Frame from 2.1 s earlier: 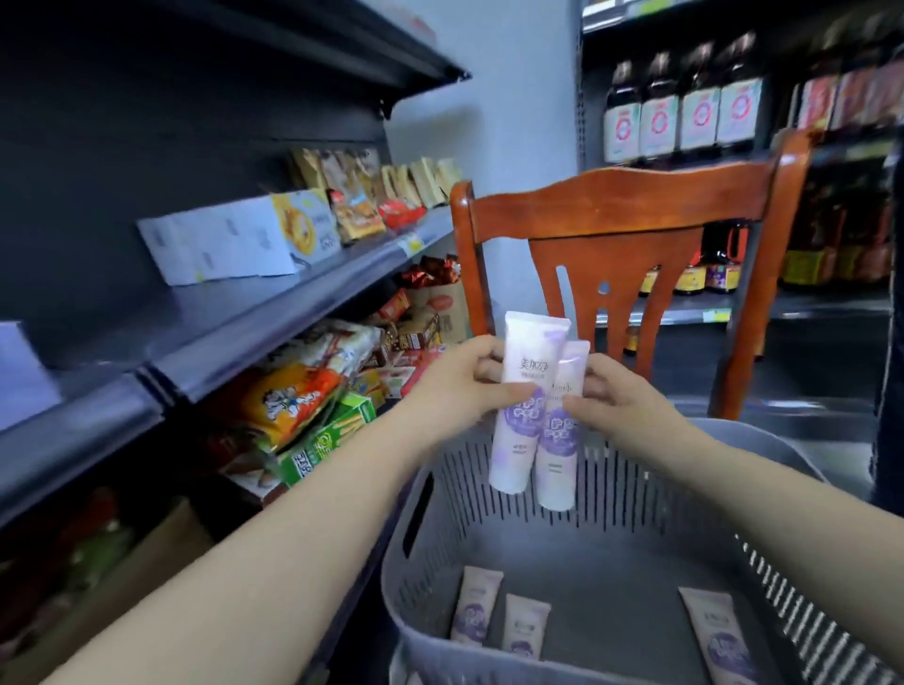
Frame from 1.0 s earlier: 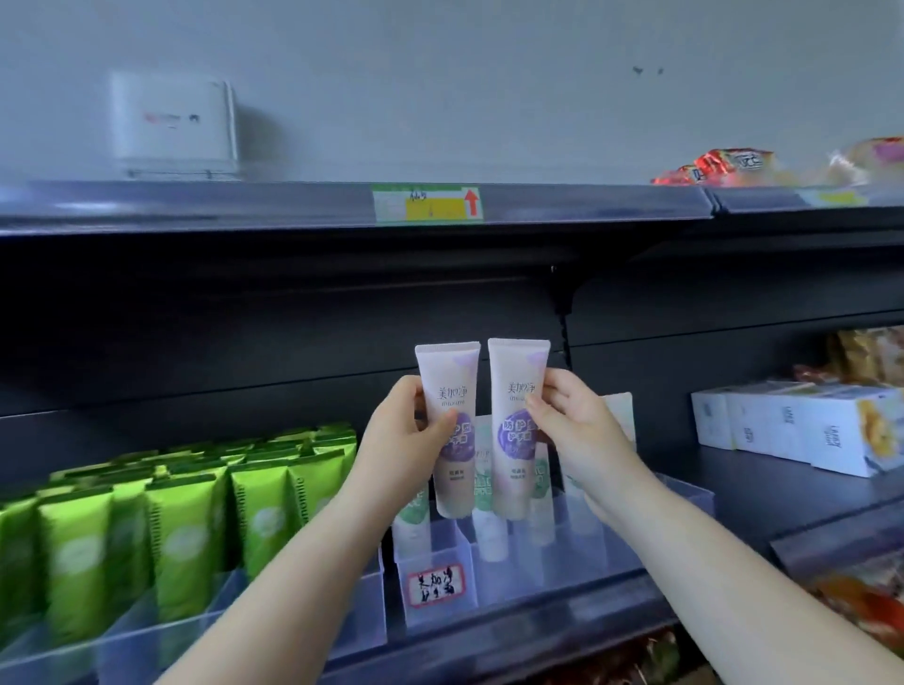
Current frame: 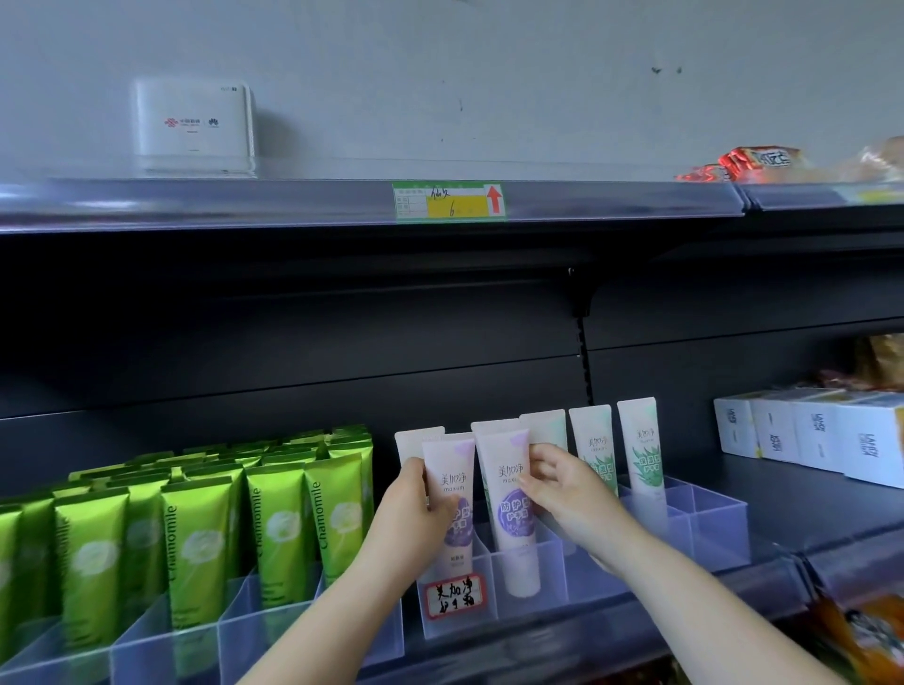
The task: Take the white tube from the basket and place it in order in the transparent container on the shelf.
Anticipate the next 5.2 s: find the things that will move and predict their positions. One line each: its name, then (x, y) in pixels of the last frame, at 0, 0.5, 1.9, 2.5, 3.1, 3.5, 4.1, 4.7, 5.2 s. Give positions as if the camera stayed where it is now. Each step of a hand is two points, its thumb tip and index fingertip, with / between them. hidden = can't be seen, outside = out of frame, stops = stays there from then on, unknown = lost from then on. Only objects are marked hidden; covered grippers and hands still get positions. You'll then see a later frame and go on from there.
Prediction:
white tube with purple label: (453, 513) (442, 512) (460, 550) stops
left hand: (454, 487)/(437, 488) (440, 490)/(431, 479) outside outside outside outside outside outside outside
right hand: (513, 478)/(503, 454) (509, 482)/(500, 465) outside unknown

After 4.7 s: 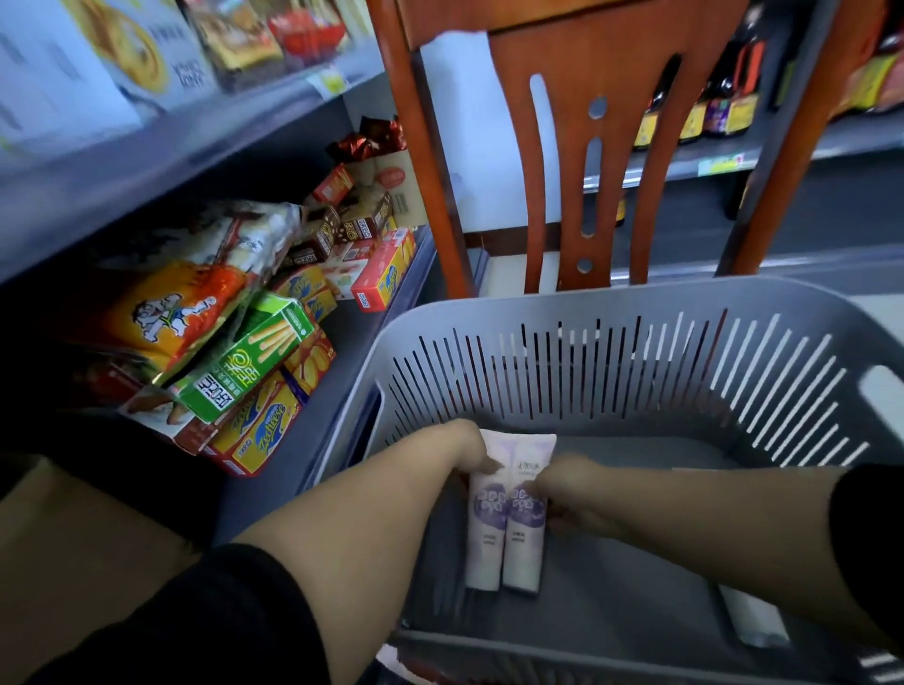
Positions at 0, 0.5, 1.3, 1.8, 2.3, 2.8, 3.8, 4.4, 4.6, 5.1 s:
white tube with purple label: (489, 508) (440, 343) hidden hidden hidden hidden hidden hidden hidden hidden
white tube with purple label: (528, 510) (505, 330) hidden hidden hidden hidden hidden hidden hidden hidden
left hand: (497, 462)/(474, 462) (449, 289)/(450, 282) unknown
right hand: (525, 493)/(522, 486) (496, 301)/(481, 290) unknown

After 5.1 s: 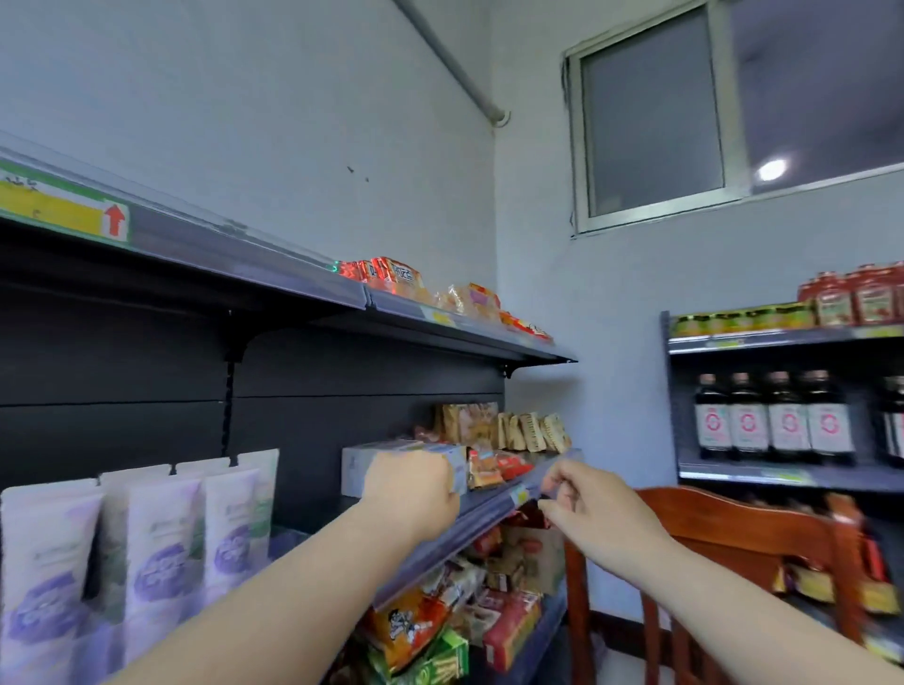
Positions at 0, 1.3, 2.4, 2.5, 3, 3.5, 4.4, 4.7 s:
white tube with purple label: hidden outside outside outside (569, 641) (391, 515) (302, 476) (288, 515)
left hand: (454, 481)/(430, 488) outside outside outside (562, 606)/(551, 598) (386, 471)/(379, 465) (301, 432)/(299, 423) (279, 465)/(276, 456)
right hand: (537, 499)/(544, 500) outside outside outside (561, 644)/(562, 624) (385, 509)/(386, 483) (296, 475)/(297, 455) (281, 515)/(281, 495)

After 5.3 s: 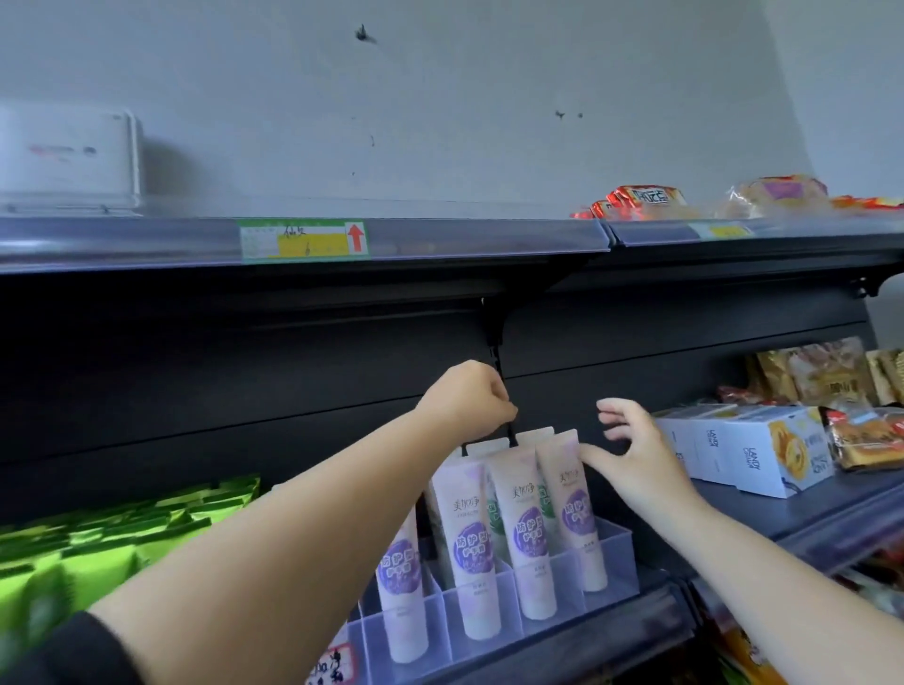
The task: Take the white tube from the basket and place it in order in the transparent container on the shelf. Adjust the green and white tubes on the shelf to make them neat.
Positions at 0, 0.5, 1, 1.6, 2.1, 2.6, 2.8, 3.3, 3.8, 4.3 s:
left hand: (513, 404)/(509, 408) (197, 380)/(198, 392) outside outside outside outside outside outside outside outside
right hand: (573, 443)/(592, 402) (342, 404)/(348, 397) outside outside outside outside outside outside outside outside

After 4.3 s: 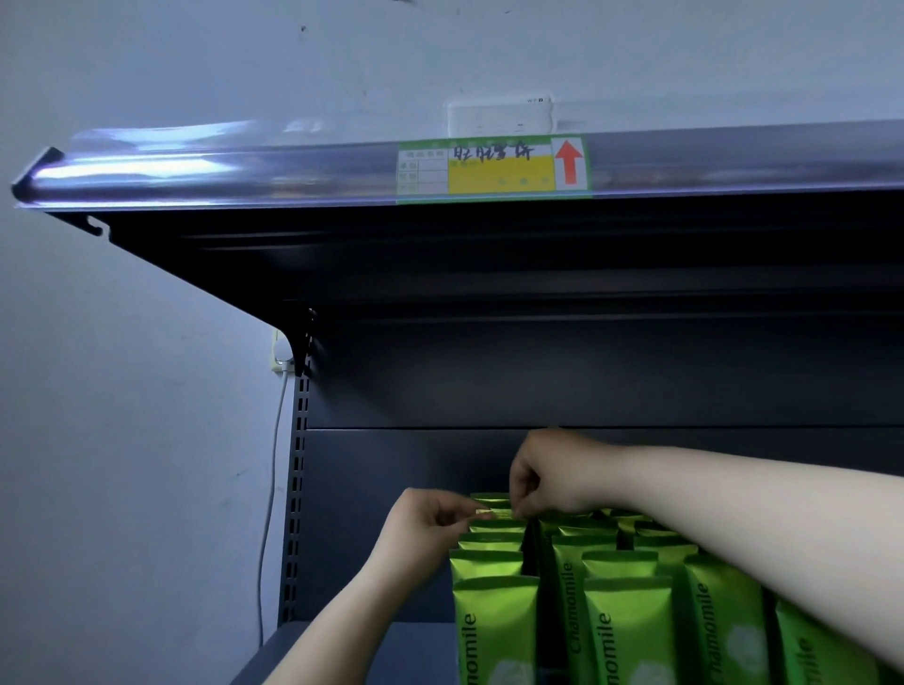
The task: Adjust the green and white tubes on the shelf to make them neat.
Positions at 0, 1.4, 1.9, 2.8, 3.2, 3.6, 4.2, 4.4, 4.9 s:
left hand: (475, 519)/(499, 523) (465, 487)/(474, 490) (468, 502)/(477, 506) (471, 496)/(473, 505) (466, 498)/(476, 504) (461, 503)/(476, 508) (452, 462)/(456, 480) (473, 456)/(478, 472) (508, 454)/(513, 452)
right hand: (507, 509)/(506, 505) (508, 490)/(507, 489) (505, 493)/(501, 495) (500, 493)/(490, 494) (499, 495)/(493, 493) (507, 494)/(504, 491) (565, 429)/(566, 426) (616, 441)/(617, 440) (579, 465)/(575, 460)

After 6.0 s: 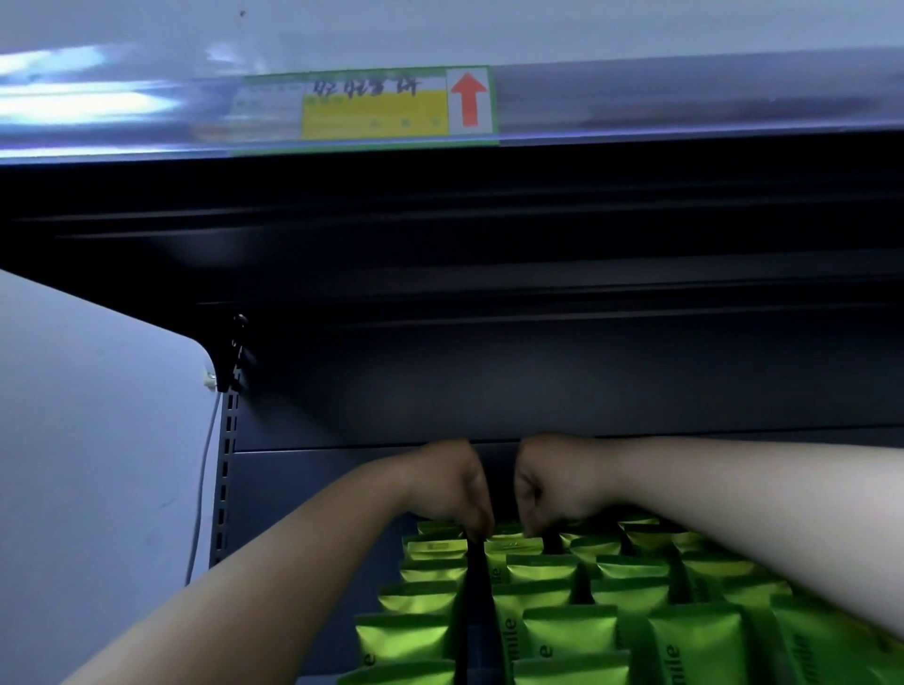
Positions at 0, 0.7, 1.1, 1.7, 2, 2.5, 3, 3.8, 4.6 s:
green chamomile tube: (571, 630) (571, 630) (571, 630) (571, 630) (571, 630) (571, 630) (567, 620) (538, 619) (541, 617)
left hand: (482, 525)/(491, 519) (491, 522)/(497, 518) (506, 523)/(512, 518) (503, 555)/(506, 545) (505, 557)/(504, 550) (483, 519)/(489, 518) (537, 604)/(536, 594) (518, 605)/(514, 595) (509, 550)/(511, 555)
right hand: (519, 527)/(518, 521) (533, 508)/(534, 497) (544, 538)/(539, 528) (520, 558)/(524, 552) (522, 561)/(525, 551) (531, 518)/(533, 511) (583, 620)/(578, 597) (532, 603)/(542, 594) (616, 546)/(617, 542)

